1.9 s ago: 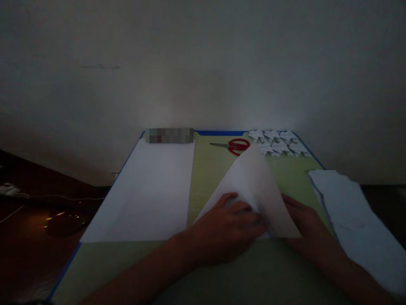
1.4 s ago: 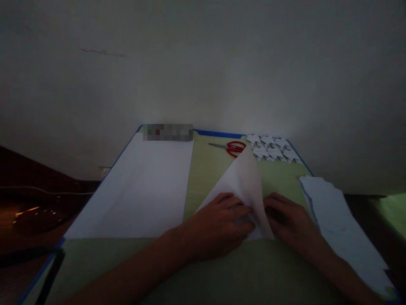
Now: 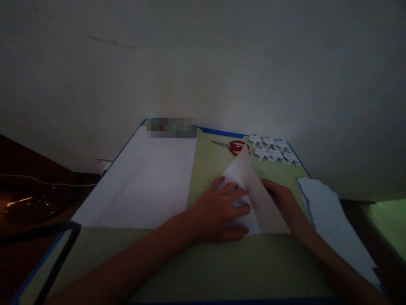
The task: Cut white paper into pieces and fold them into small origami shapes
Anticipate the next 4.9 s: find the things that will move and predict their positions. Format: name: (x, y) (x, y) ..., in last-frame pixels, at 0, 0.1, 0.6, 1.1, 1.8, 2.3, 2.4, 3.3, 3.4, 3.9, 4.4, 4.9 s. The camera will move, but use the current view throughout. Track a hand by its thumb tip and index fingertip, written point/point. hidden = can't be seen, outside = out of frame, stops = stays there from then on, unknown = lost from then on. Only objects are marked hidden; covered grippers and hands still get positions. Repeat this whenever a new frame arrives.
folded white paper: (251, 197) (250, 198) (249, 201) (237, 219) (228, 215) (229, 219) (229, 220) (226, 213) (226, 214) (224, 213) stops
left hand: (245, 232)/(248, 212) (246, 233)/(248, 212) (249, 234)/(245, 197) (237, 214)/(235, 205) (223, 189)/(221, 186) (222, 192)/(223, 185) (222, 192)/(222, 186) (221, 191)/(220, 180) (222, 189)/(220, 180) (228, 169)/(229, 163) stops
right hand: (255, 196)/(248, 189) (254, 193)/(247, 186) (250, 157)/(236, 157) (236, 167)/(230, 156) (231, 181)/(229, 157) (226, 180)/(227, 159) (226, 181)/(227, 159) (237, 175)/(231, 165) (236, 173)/(230, 165) (235, 174)/(231, 166) (247, 193)/(240, 187) (270, 232)/(258, 216)

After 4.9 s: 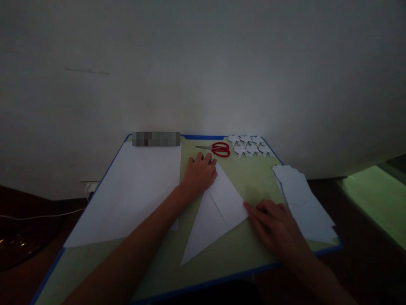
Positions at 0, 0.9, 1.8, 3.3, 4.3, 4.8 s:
folded white paper: (214, 208) (223, 206) (250, 231) hidden hidden hidden
left hand: (213, 168)/(214, 164) (213, 177)/(213, 168) (236, 211)/(236, 216) unknown
right hand: (252, 215)/(243, 204) (235, 197)/(236, 187) (253, 215)/(248, 226) unknown

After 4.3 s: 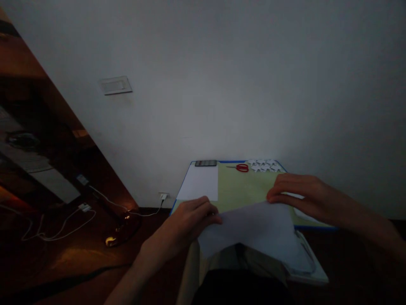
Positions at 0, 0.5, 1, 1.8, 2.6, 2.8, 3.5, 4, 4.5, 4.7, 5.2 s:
folded white paper: (252, 229) (250, 221) (246, 216) (234, 208) (239, 230) (242, 241) (241, 257) (239, 276) (242, 273) (262, 246) (257, 272)
left hand: (219, 218)/(216, 221) (209, 213)/(202, 215) (206, 204)/(199, 212) (228, 199)/(221, 193) (226, 212)/(223, 204) (227, 216)/(225, 220) (229, 228)/(229, 236) (200, 225)/(199, 241) (166, 214)/(165, 224) (195, 221)/(191, 229) (244, 245)/(249, 247)
right hand: (273, 200)/(268, 205) (278, 197)/(271, 199) (267, 192)/(256, 188) (259, 203)/(255, 198) (243, 218)/(241, 222) (237, 224)/(233, 225) (233, 234)/(236, 240) (255, 256)/(260, 269) (313, 265)/(312, 268) (319, 222)/(314, 222) (252, 247)/(250, 253)

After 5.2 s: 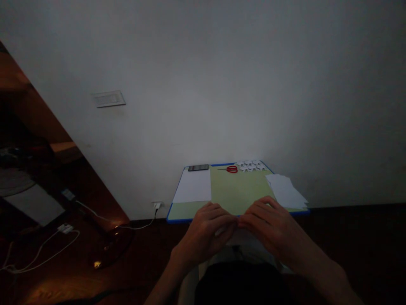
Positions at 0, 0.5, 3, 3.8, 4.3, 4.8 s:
folded white paper: (246, 241) (252, 259) hidden (228, 197) (232, 188) (236, 188)
left hand: (235, 225)/(239, 225) (238, 247)/(239, 253) unknown
right hand: (241, 223)/(240, 229) (252, 240)/(256, 250) unknown

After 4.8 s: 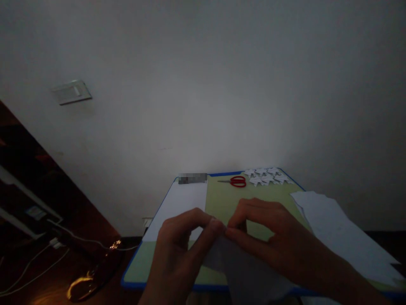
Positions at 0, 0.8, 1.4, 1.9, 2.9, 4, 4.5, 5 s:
folded white paper: (244, 267) (230, 255) (230, 203) (245, 227) (241, 243) (237, 240) (239, 235) (239, 223)
left hand: (223, 220)/(221, 239) (185, 206)/(183, 220) (192, 203)/(192, 205) (220, 246)/(220, 264) (224, 264)/(227, 253) (222, 269)/(224, 251) (221, 269)/(225, 251) (222, 233)/(221, 220)
right hand: (224, 233)/(235, 243) (262, 228)/(270, 237) (248, 189)/(244, 188) (234, 185)/(226, 184) (225, 210)/(226, 211) (217, 189)/(222, 187) (219, 184)/(221, 176) (244, 216)/(246, 210)

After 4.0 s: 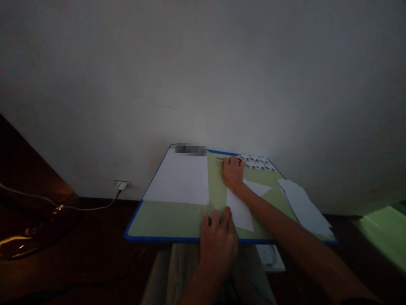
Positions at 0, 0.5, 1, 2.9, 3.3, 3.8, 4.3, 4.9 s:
folded white paper: (241, 206) (241, 203) (245, 193) (245, 193) (252, 203) (292, 192) (246, 201) (258, 213)
left hand: (231, 226)/(232, 213) (229, 226)/(232, 213) (234, 199)/(232, 188) (256, 240)/(257, 221) (249, 238)/(259, 228) (265, 192)/(259, 181) (234, 208)/(227, 197) (236, 233)/(234, 221)
right hand: (223, 163)/(226, 162) (222, 159)/(225, 153) (248, 189)/(247, 185) unknown

